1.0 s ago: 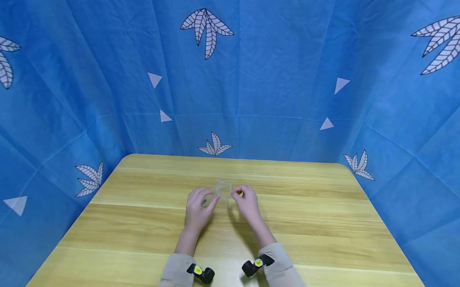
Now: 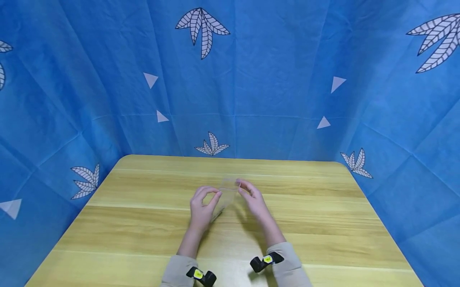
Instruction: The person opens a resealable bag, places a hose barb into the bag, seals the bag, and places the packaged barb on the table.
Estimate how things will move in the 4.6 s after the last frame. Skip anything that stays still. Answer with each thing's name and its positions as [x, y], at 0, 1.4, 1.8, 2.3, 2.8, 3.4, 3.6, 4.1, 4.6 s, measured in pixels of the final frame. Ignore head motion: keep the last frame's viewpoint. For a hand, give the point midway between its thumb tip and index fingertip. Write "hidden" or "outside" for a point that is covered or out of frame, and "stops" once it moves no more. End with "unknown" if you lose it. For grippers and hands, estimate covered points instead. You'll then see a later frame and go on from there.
clear resealable bag containing a metal hose barb: [225, 199] [233, 200] [232, 202] [232, 202] [230, 202] [231, 201] [232, 201] [238, 199] [243, 199]
left hand: [222, 192] [226, 187] [225, 188] [226, 189] [224, 189] [221, 188] [221, 188] [224, 187] [232, 185]
right hand: [239, 184] [238, 183] [229, 188] [228, 188] [232, 188] [246, 187] [248, 187] [253, 185] [259, 184]

